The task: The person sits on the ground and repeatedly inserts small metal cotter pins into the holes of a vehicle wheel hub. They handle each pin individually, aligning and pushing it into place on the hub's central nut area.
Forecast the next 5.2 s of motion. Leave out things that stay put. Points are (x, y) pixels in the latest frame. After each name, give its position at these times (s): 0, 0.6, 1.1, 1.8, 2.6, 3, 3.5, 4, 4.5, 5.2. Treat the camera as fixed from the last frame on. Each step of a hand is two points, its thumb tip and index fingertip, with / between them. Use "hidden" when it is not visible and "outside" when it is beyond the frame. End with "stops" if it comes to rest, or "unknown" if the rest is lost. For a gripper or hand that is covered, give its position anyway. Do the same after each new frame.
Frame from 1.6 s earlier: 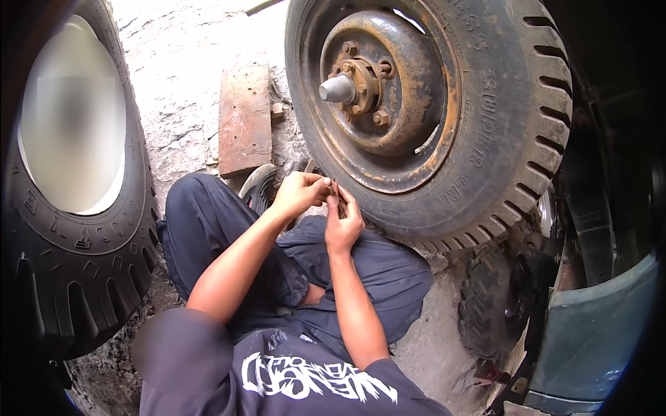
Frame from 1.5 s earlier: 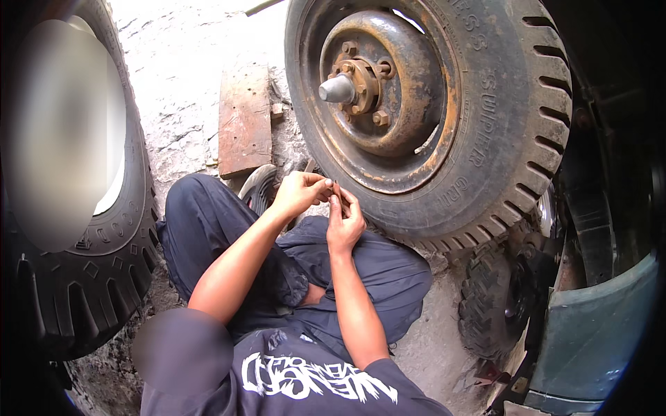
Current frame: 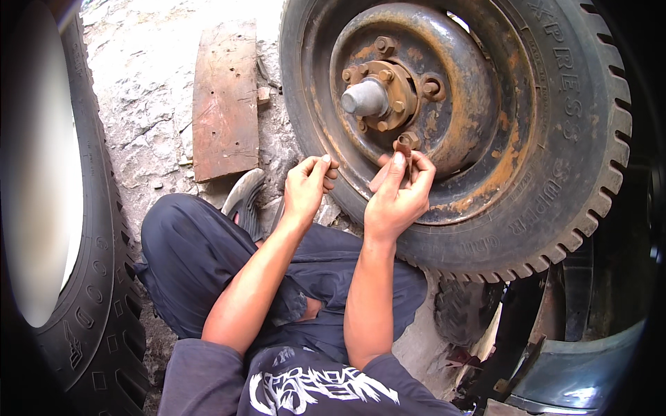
small reddish-brown sandpaper strip: (396, 160) (401, 135) (405, 135) (379, 177) (361, 135) (352, 118) (351, 127) (344, 196) (341, 214) (339, 225)
left hand: (325, 155)/(334, 164) (328, 154)/(339, 165) (333, 158)/(342, 169) (345, 156)/(353, 164) (358, 118)/(351, 124) (365, 107)/(353, 114) (363, 115)/(355, 124) (352, 188)/(353, 182) (343, 197)/(345, 191) (346, 206)/(342, 199)
right hand: (394, 152)/(401, 148) (393, 125)/(394, 134) (391, 123)/(389, 136) (376, 168)/(369, 172) (368, 199)/(384, 177) (348, 221)/(359, 203) (347, 222)/(351, 205) (356, 208)/(354, 189) (354, 199)/(348, 194) (352, 198)/(352, 198)

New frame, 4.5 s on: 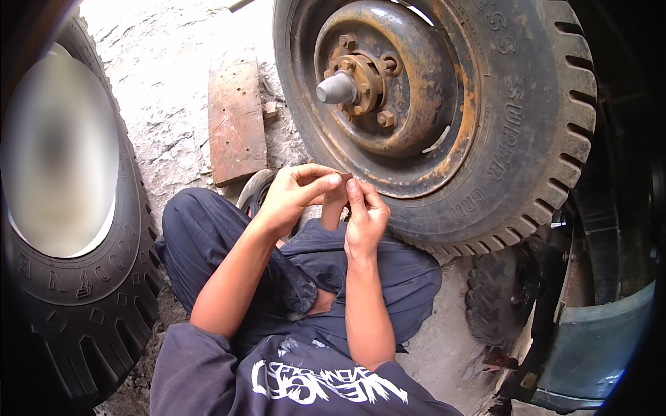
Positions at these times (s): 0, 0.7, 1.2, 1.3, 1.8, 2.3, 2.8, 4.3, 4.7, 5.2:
small reddish-brown sandpaper strip: (336, 198) (335, 208) (333, 211) (333, 212) (336, 222) (340, 209) (332, 146) (347, 123) (352, 110) (354, 110)
left hand: (333, 179)/(337, 176) (337, 188)/(336, 184) (335, 191)/(336, 184) (335, 193)/(338, 186) (334, 203)/(337, 198) (337, 189)/(342, 176) (332, 130)/(332, 130) (348, 117)/(342, 120) (353, 103)/(349, 105) (353, 103)/(351, 106)
right hand: (348, 183)/(343, 180) (345, 182)/(348, 184) (344, 190)/(346, 180) (343, 192)/(346, 180) (345, 209)/(345, 195) (347, 191)/(351, 179) (346, 185)/(351, 179) (322, 216)/(317, 215) stops

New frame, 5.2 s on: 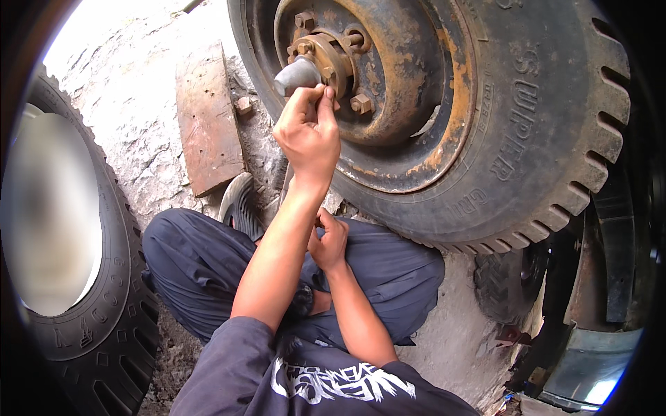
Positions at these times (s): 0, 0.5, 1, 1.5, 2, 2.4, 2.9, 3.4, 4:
small reddish-brown sandpaper strip: (331, 99) (328, 96) (337, 106) (337, 108) (319, 132) (335, 181) (338, 166) (337, 174) (365, 91)
left hand: (329, 91)/(327, 94) (332, 97)/(319, 87) (331, 90)/(326, 87) (329, 93)/(328, 91) (322, 127)/(321, 123) (330, 170)/(331, 170) (330, 163)/(333, 150) (328, 166)/(329, 160) (308, 128)/(314, 120)
right hand: (309, 220)/(306, 218) (310, 219)/(307, 218) (310, 223)/(307, 222) (310, 225)/(308, 225) (312, 219)/(308, 217) (348, 186)/(329, 167) (329, 175)/(346, 156) (317, 167)/(336, 159) (357, 88)/(369, 78)

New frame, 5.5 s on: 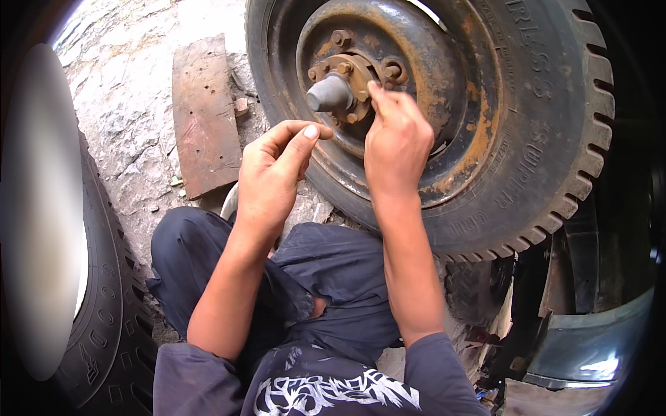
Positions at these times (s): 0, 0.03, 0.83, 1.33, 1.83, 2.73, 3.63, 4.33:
small reddish-brown sandpaper strip: (377, 87) (378, 94) hidden hidden (368, 71) hidden hidden (345, 57)
left hand: (316, 132)/(330, 138) (316, 133)/(329, 138) (310, 130)/(322, 137) (302, 128)/(315, 133) (301, 128)/(313, 132) (286, 125)/(296, 129) (276, 122)/(288, 124) (284, 121)/(296, 125)
right hand: (383, 108)/(377, 89) (382, 110)/(376, 91) (388, 87)/(377, 71) (381, 78)/(371, 71) (380, 68)/(367, 61) (365, 49)/(347, 48) stops

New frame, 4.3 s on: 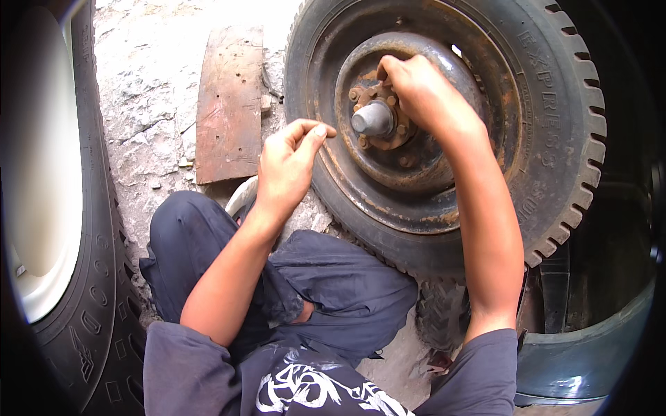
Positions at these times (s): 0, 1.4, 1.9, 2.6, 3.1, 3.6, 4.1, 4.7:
small reddish-brown sandpaper strip: (384, 82) (388, 78) (398, 89) (360, 212) (317, 225) (298, 191) (390, 103) (389, 106)
left hand: (321, 129)/(328, 134) (322, 137)/(329, 142) (322, 139)/(326, 143) (342, 192)/(336, 185) (326, 232)/(319, 222) (296, 183)/(303, 184) (396, 100)/(385, 95) (393, 94)/(385, 84)
right hand: (403, 84)/(390, 73) (407, 88)/(400, 77) (408, 101)/(409, 96) (362, 214)/(371, 207) (314, 233)/(324, 224) (300, 243)/(327, 222) (356, 247)/(380, 228) (345, 243)/(362, 220)

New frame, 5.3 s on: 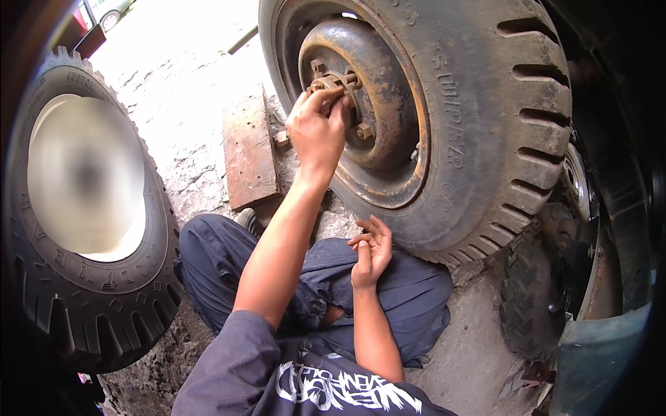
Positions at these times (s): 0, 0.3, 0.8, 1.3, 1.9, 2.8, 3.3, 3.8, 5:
small reddish-brown sandpaper strip: (339, 98) (348, 95) (352, 111) (326, 81) (338, 87) (336, 109) (350, 160) (356, 169) (369, 131)
left hand: (340, 91)/(335, 83) (347, 94)/(340, 83) (352, 107)/(344, 98) (320, 84)/(319, 76) (331, 91)/(328, 84) (334, 110)/(333, 103) (345, 155)/(347, 153) (348, 164)/(350, 164) (345, 165)/(350, 168)
right hand: (364, 242)/(373, 217) (363, 243)/(371, 218) (364, 245)/(369, 221) (363, 245)/(368, 221) (359, 241)/(359, 221) (350, 241)/(344, 231) (354, 223)/(360, 207) (361, 167)/(363, 154) (360, 123)/(368, 119)

